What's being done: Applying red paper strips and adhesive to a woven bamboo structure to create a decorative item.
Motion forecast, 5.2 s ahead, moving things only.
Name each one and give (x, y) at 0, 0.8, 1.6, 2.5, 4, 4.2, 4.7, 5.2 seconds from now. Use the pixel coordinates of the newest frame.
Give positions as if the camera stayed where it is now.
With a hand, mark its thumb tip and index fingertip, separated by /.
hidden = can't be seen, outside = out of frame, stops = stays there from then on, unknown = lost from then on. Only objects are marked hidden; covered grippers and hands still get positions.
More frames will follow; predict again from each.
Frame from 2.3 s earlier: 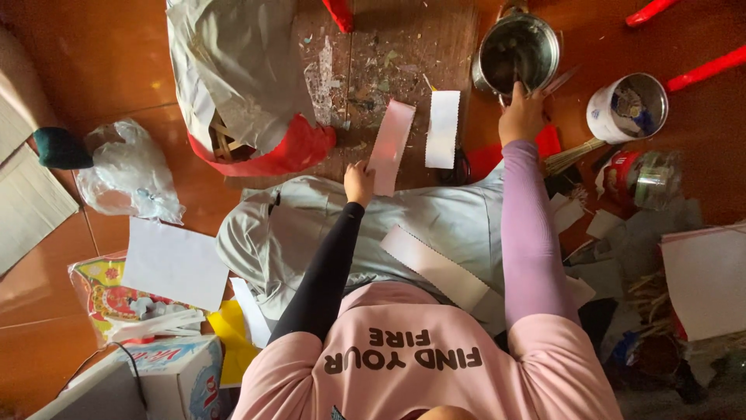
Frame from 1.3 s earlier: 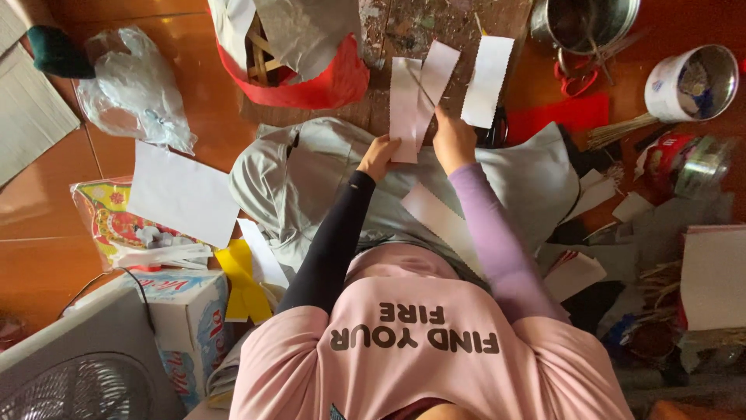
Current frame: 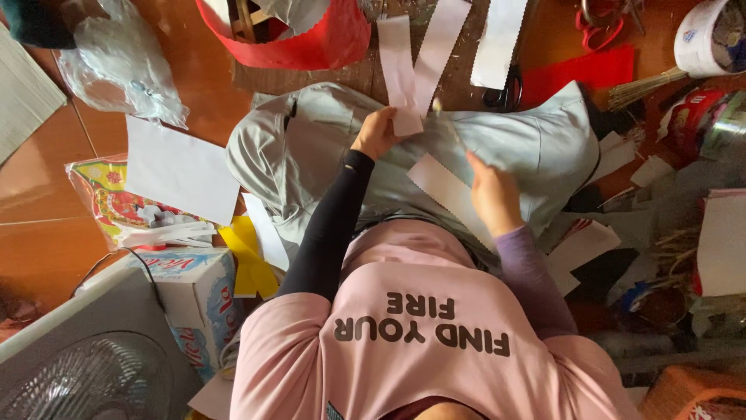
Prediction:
glue applicator stick: (451, 131) outside outside stops
red paper strip with white back: (399, 75) (388, 95) (407, 103) (306, 101) outside outside outside outside
left hand: (393, 106)/(407, 108) (383, 114)/(395, 119) (386, 111)/(377, 78) (232, 117)/(229, 107) outside outside outside outside
right hand: (479, 172)/(473, 153) (565, 44)/(568, 16) (432, 111)/(433, 107) (395, 85)/(393, 76) outside outside outside (357, 15)/outside

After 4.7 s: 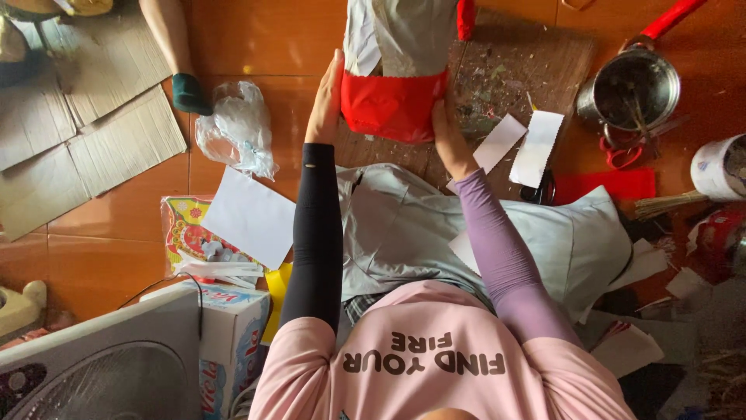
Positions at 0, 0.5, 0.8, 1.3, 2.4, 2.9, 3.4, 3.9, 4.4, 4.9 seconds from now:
glue applicator stick: (636, 114) (636, 114) (636, 114) (636, 114) (654, 109) (641, 113) (551, 109) (460, 134) (467, 211) (466, 220)
red paper strip with white back: (393, 92) (385, 85) (376, 95) (368, 97) stops
red paper strip with white back: (494, 147) (494, 147) (494, 147) (494, 147) (477, 168) (464, 150) (451, 157) (446, 154) (442, 148) (441, 148)
left hand: (337, 55)/(344, 44) (309, 85)/(321, 54) (314, 95)/(324, 63) (307, 125)/(315, 119) (445, 176)/(443, 175) (435, 174)/(437, 176) (439, 185)/(436, 182) (435, 187)/(441, 185) (434, 171)/(438, 176) (429, 173)/(435, 177)
right hand: (441, 97)/(447, 65) (423, 110)/(448, 62) (419, 116)/(433, 65) (426, 170)/(445, 155) (619, 138)/(632, 131) (635, 144)/(645, 121) (555, 172)/(557, 152) (478, 169)/(475, 150) (481, 246)/(477, 230) (478, 254)/(476, 236)

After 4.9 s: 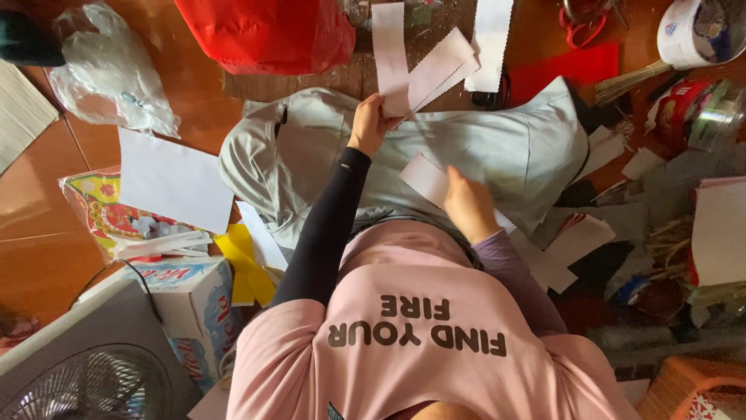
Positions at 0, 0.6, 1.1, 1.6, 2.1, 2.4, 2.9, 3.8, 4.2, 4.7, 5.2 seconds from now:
glue applicator stick: (435, 149) (413, 56) outside outside stops
red paper strip with white back: (390, 60) (401, 82) (404, 96) (427, 89) (353, 105) (286, 14) outside outside outside outside outside
left hand: (382, 94)/(391, 97) (388, 116)/(401, 117) (389, 111)/(403, 110) (397, 96)/(403, 82) (284, 90)/(285, 76) (132, 14)/(147, 6) outside outside outside outside outside
right hand: (453, 182)/(448, 162) (429, 102)/(427, 73) (576, 31)/(576, 9) (446, 83)/(448, 82) (420, 98)/(420, 92) outside outside outside outside outside (348, 15)/outside

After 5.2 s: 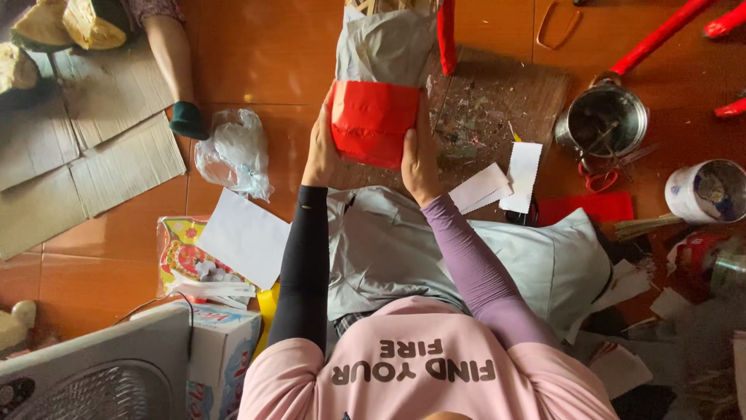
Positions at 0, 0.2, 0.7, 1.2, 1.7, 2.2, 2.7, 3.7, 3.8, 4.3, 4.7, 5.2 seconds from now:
glue applicator stick: (604, 135) (604, 135) (604, 135) (604, 135) (609, 117) (492, 175) (448, 154) (449, 187) (444, 177) (439, 171) (563, 137) (599, 139)
red paper strip with white back: (375, 103) (375, 93) (353, 98) stops
red paper strip with white back: (477, 187) (477, 187) (477, 187) (477, 187) (485, 179) (445, 156) (430, 162) (431, 165) (433, 174) (431, 182) (424, 190) (418, 202)
left hand: (323, 105)/(337, 84) (317, 87)/(342, 72) (296, 153)/(303, 147) (442, 207)/(429, 190) (434, 196)/(428, 190) (417, 186)/(415, 186) (422, 192)/(429, 196) (423, 202)/(431, 198) (425, 210)/(436, 208) (424, 216)/(434, 211) (423, 202)/(434, 197) (424, 192)/(435, 184)
right hand: (410, 128)/(421, 91) (418, 120)/(428, 86) (421, 210)/(415, 210) (589, 153)/(618, 154) (586, 165)/(603, 147) (498, 201)/(497, 190) (462, 192)/(456, 175) (465, 231)/(464, 213) (457, 218)/(457, 197) (454, 205)/(456, 189) (564, 174)/(563, 171) (444, 219)/(434, 205)

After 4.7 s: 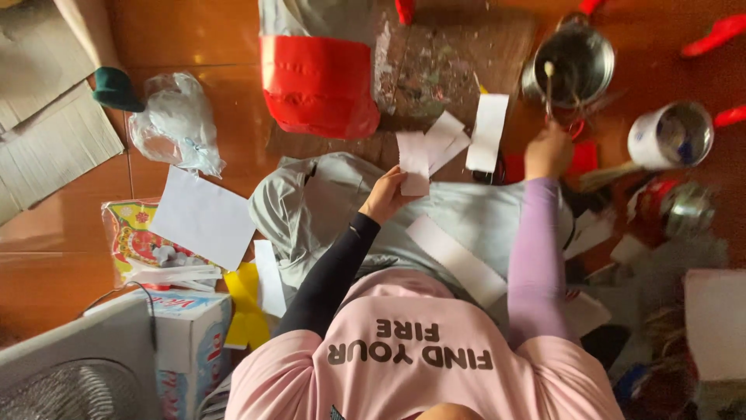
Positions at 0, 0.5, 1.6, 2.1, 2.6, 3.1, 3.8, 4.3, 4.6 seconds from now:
glue applicator stick: (549, 91) (593, 91) stops
red paper strip with white back: (413, 162) (418, 165) (432, 162) (335, 10) (345, 26) (355, 30) stops
left hand: (405, 172)/(416, 165) (406, 162)/(418, 151) (412, 166)/(418, 153) outside/(230, 5) outside/(261, 32) (294, 26)/(300, 49) (271, 37)/(278, 16) (292, 48)/(303, 18) (292, 52)/(297, 23)
right hand: (547, 130)/(545, 128) (431, 190)/(421, 176) (432, 179)/(432, 159) (441, 17)/(433, 28) (427, 34)/(428, 67) (414, 55)/(411, 46) (432, 47)/(435, 7) (436, 37)/(441, 2) (414, 66)/(408, 28)

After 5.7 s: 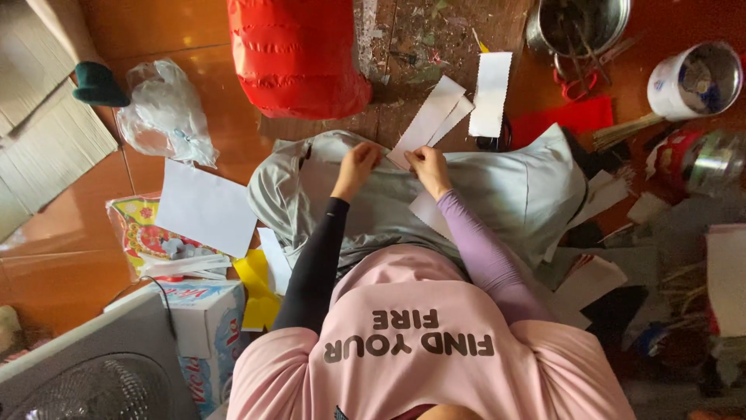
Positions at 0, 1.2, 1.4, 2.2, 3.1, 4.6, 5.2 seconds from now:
glue applicator stick: (580, 40) (580, 40) (577, 39) (529, 94) (415, 183) (422, 125) (542, 58)
red paper strip with white back: (427, 121) (411, 134) (410, 129) (408, 135) (410, 131) (414, 140) (392, 149)
left hand: (374, 148)/(378, 147) (410, 143)/(402, 153) (403, 152)/(404, 149) (394, 153)/(404, 154) (396, 160)/(406, 162) (417, 189)/(406, 175) (390, 147)/(402, 148)
right hand: (407, 154)/(410, 157) (502, 92)/(502, 78) (558, 70)/(565, 55) (531, 103)/(526, 89) (449, 212)/(439, 199) (446, 155)/(439, 139) (539, 100)/(519, 90)

